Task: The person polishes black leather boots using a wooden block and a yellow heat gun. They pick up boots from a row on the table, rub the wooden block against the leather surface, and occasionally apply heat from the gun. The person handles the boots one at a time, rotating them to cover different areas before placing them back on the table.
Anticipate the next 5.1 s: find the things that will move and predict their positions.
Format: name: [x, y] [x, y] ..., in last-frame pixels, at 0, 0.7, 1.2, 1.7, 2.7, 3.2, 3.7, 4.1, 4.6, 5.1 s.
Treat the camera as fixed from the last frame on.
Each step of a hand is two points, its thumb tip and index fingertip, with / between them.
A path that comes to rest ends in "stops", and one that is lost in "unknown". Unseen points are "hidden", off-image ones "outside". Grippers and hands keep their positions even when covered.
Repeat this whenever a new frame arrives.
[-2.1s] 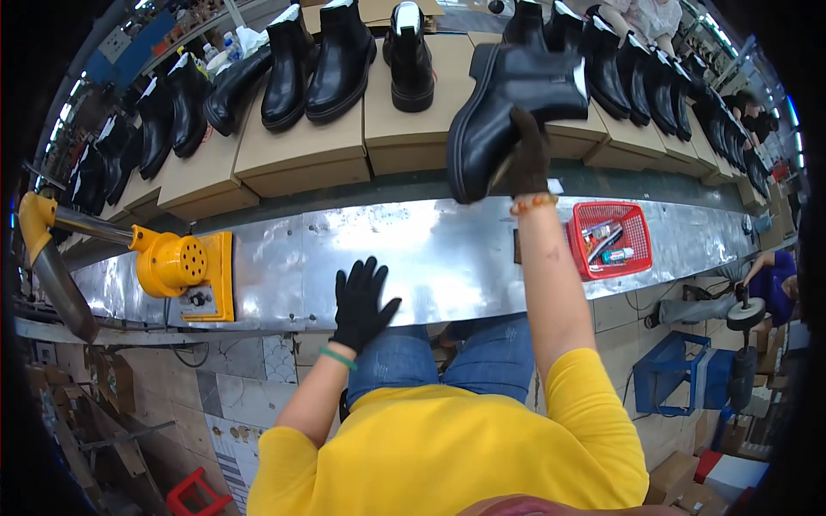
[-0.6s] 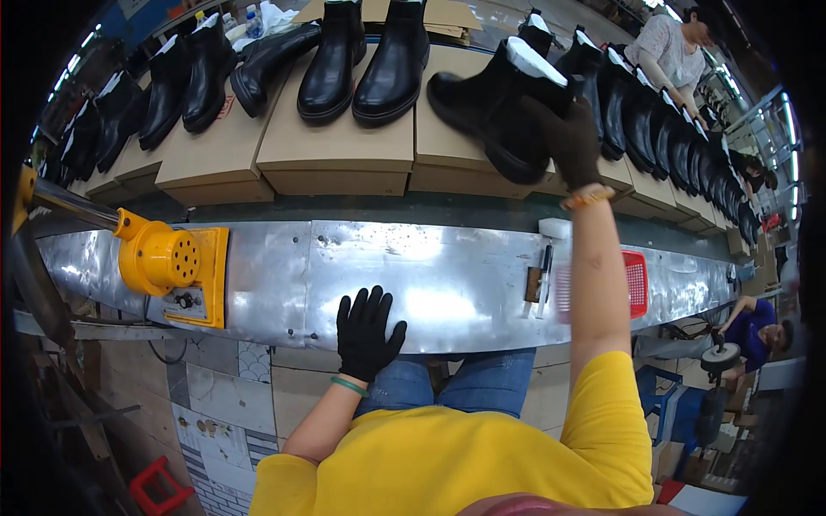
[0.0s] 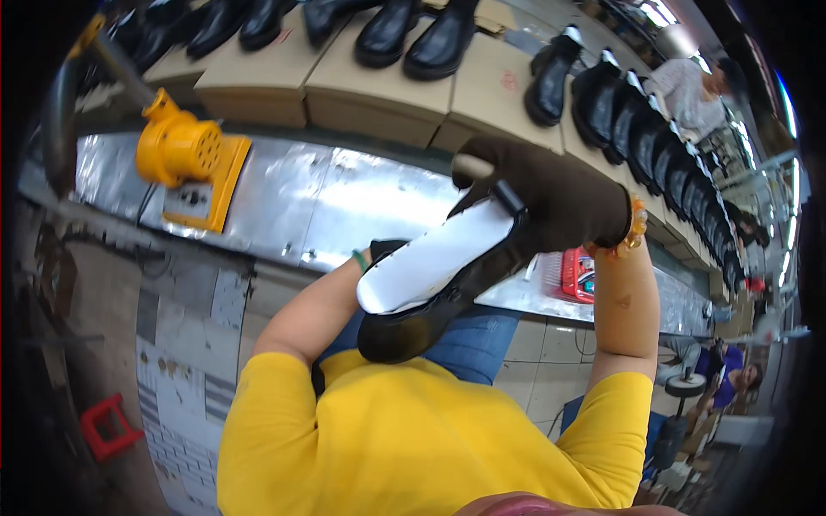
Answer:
black leather ankle boot: [436, 281] [214, 243] [147, 225] [156, 256] [387, 268] [412, 290] [393, 295] [426, 289] [434, 294] [324, 216]
wooden block: [472, 166] [451, 258] [448, 251] [445, 246] [496, 204] [485, 196] [483, 199] [494, 187] [482, 181] [460, 282]
left hand: [451, 275]/[473, 259] [230, 273]/[201, 245] [150, 245]/[123, 232] [141, 264]/[138, 245] [364, 262]/[379, 230] [379, 268]/[390, 230] [364, 249]/[383, 231] [390, 244]/[408, 227] [400, 243]/[412, 232] [319, 167]/[347, 162]
right hand: [499, 259]/[457, 200] [429, 222]/[441, 188] [425, 221]/[433, 198] [423, 219]/[430, 197] [529, 177]/[494, 176] [523, 159]/[496, 182] [510, 164]/[482, 188] [532, 156]/[496, 172] [498, 151]/[464, 174] [449, 269]/[440, 253]

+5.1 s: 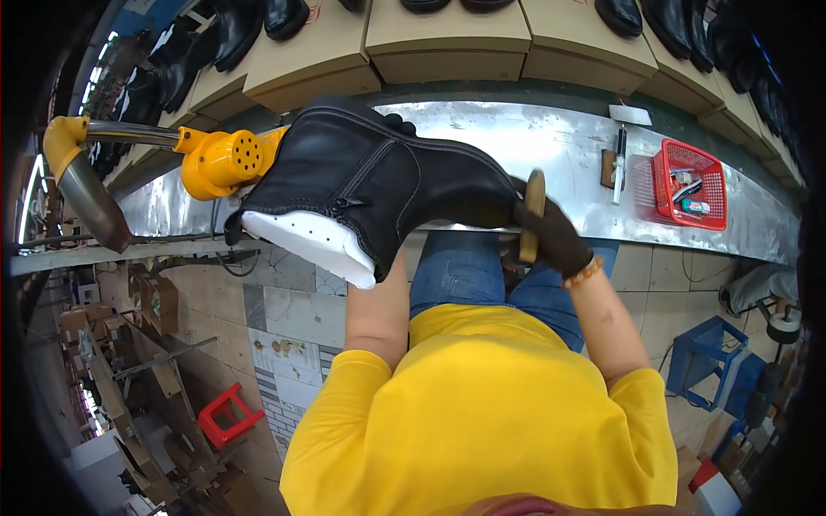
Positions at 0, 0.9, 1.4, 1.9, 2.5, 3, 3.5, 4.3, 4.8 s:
black leather ankle boot: [368, 181] [506, 155] [507, 130] [504, 122] [690, 20] outside outside outside outside
wooden block: [532, 217] [601, 172] [595, 154] [569, 200] [624, 149] [626, 74] [615, 38] [540, 142] [544, 137]
cardboard shoe box: [448, 39] [448, 39] [448, 39] [448, 39] [448, 39] [485, 24] [484, 8] [513, 5] [513, 5]
cardboard shoe box: [587, 49] [587, 49] [587, 49] [587, 49] [587, 49] [587, 49] [608, 16] [621, 28] [621, 28]
left hand: [354, 134]/[381, 119] [346, 159]/[370, 133] [339, 150]/[379, 135] [346, 116]/[373, 108] [556, 138]/[544, 88] [500, 75]/[478, 33] [506, 53]/[488, 9] outside outside
right hand: [515, 205]/[505, 188] [575, 178]/[573, 129] [577, 137]/[570, 112] [568, 171]/[554, 167] [632, 123]/[636, 109] [615, 48]/[625, 49] [601, 15]/[616, 18] [519, 122]/[520, 118] [528, 115]/[531, 111]

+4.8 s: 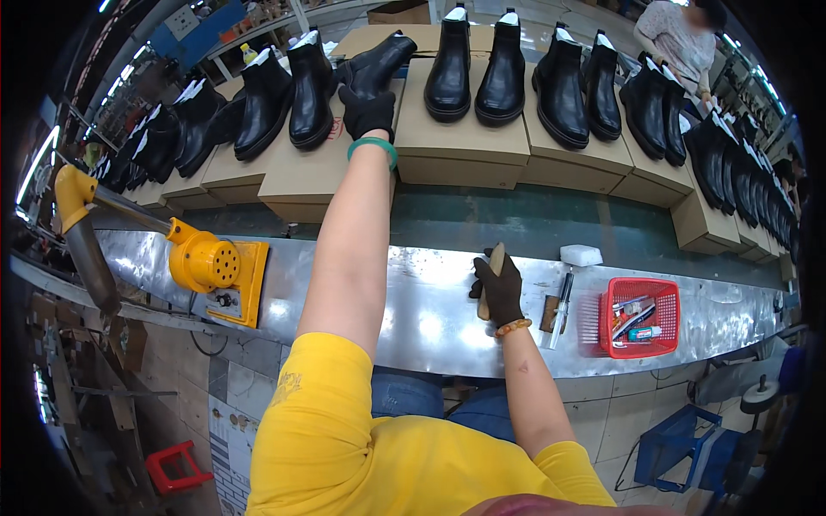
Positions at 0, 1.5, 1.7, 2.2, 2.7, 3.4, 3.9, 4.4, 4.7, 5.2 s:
black leather ankle boot: [374, 67] [440, 345] [451, 338] [423, 323] [356, 308] [311, 281] [329, 290] [404, 281] [392, 273] [382, 294]
wooden block: [492, 280] [533, 331] [522, 340] [474, 351] [437, 363] [467, 359] [438, 378] [483, 351] [499, 336] [507, 324]
left hand: [390, 98]/[344, 83] [360, 347]/[346, 299] [387, 353]/[375, 305] [405, 345]/[387, 281] [348, 360]/[354, 313] [327, 328]/[346, 297] [347, 338]/[353, 305] [323, 310]/[354, 278] [319, 307]/[342, 281] [323, 341]/[308, 308]
right hand: [478, 261]/[483, 254] [519, 347]/[507, 305] [505, 351]/[501, 294] [446, 343]/[458, 281] [405, 352]/[404, 300] [453, 331]/[445, 313] [416, 351]/[437, 309] [461, 318]/[482, 288] [457, 301]/[484, 283] [520, 261]/[489, 276]

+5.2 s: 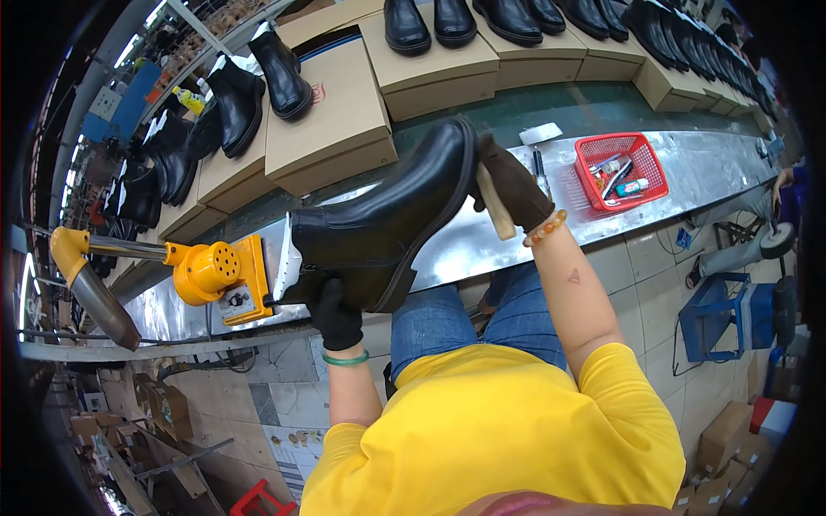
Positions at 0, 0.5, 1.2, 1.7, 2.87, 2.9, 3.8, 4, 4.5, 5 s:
black leather ankle boot: [377, 230] [372, 118] [334, 66] [367, 35] stops
wooden block: [493, 200] [460, 226] [473, 241] [497, 265] [487, 246] [485, 233] [429, 136] [459, 187] [489, 216] [498, 186]
cardboard shoe box: [330, 129] [330, 129] [330, 129] [337, 126] [354, 123] [356, 124] [356, 86] [366, 85] [378, 83] [378, 83]
left hand: [336, 283]/[313, 258] [325, 90]/[300, 54] [370, 111]/[368, 94] [396, 151]/[353, 137] [319, 150]/[296, 161] [312, 150]/[298, 162] [313, 122]/[301, 123] [316, 122]/[304, 125] [367, 129]/[332, 130] [476, 190]/[465, 159]
right hand: [478, 136]/[461, 166] [481, 164]/[454, 159] [447, 216]/[446, 203] [485, 245]/[484, 227] [476, 211]/[469, 205] [473, 193]/[465, 192] [412, 90]/[422, 96] [433, 154]/[447, 136] [476, 191]/[490, 164] [483, 178]/[487, 165]

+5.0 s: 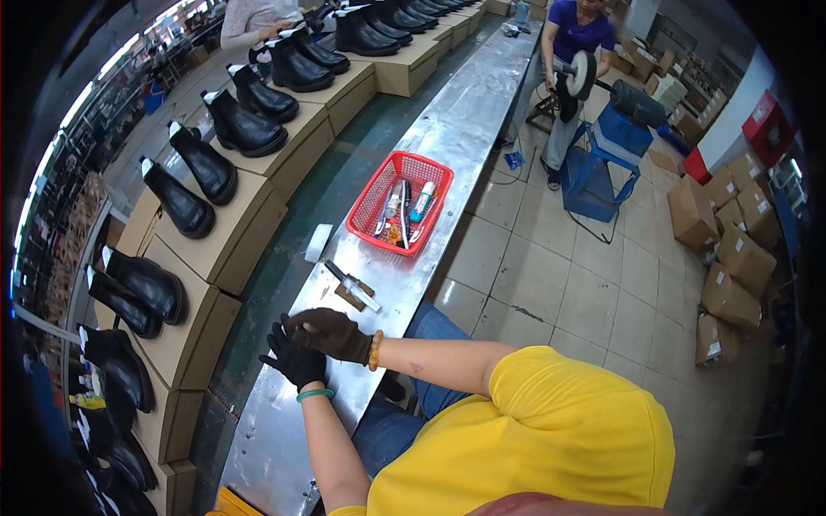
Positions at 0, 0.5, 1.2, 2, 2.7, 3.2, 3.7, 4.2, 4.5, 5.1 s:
wooden block: [314, 332] [321, 359] [313, 364] [303, 360] [302, 361] [301, 364] [297, 366] [295, 369] stops
left hand: [313, 331]/[285, 316] [294, 326]/[272, 325] [273, 328]/[260, 331] [275, 338]/[267, 338] [274, 342]/[268, 342] [273, 344]/[267, 344] [271, 348]/[266, 347] [261, 355]/[261, 352] [255, 356]/[258, 351] [261, 358]/[266, 363]
right hand: [298, 338]/[293, 324] [332, 363]/[328, 354] [325, 366]/[321, 357] [315, 364]/[313, 355] [315, 366]/[312, 357] [314, 367]/[310, 359] [304, 376]/[308, 363] stops

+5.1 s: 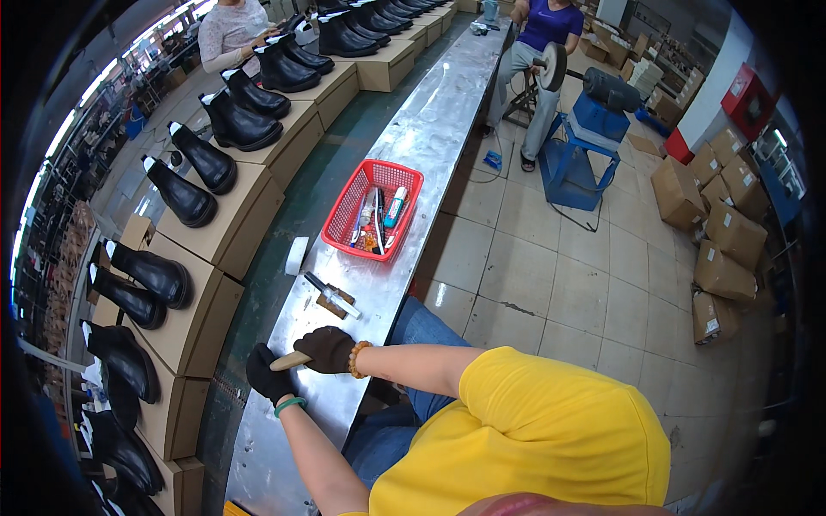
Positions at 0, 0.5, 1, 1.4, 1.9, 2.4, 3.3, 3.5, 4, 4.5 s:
wooden block: [294, 359] [293, 362] [292, 365] [291, 362] [295, 367] [293, 369] [290, 374] [290, 376] stops
left hand: [262, 347]/[267, 354] [258, 350]/[265, 359] [257, 353]/[267, 359] [280, 356]/[256, 344] [288, 360]/[285, 359] [287, 365]/[283, 360] [284, 369]/[282, 366] [285, 370]/[283, 368] [283, 374]/[280, 371] [282, 377]/[279, 373]
right hand: [307, 364]/[304, 353] [305, 367]/[302, 356] [299, 374]/[302, 359] [291, 373]/[295, 360] [292, 376]/[296, 365] [291, 380]/[294, 368] [288, 384]/[292, 373] [289, 387]/[292, 375] stops

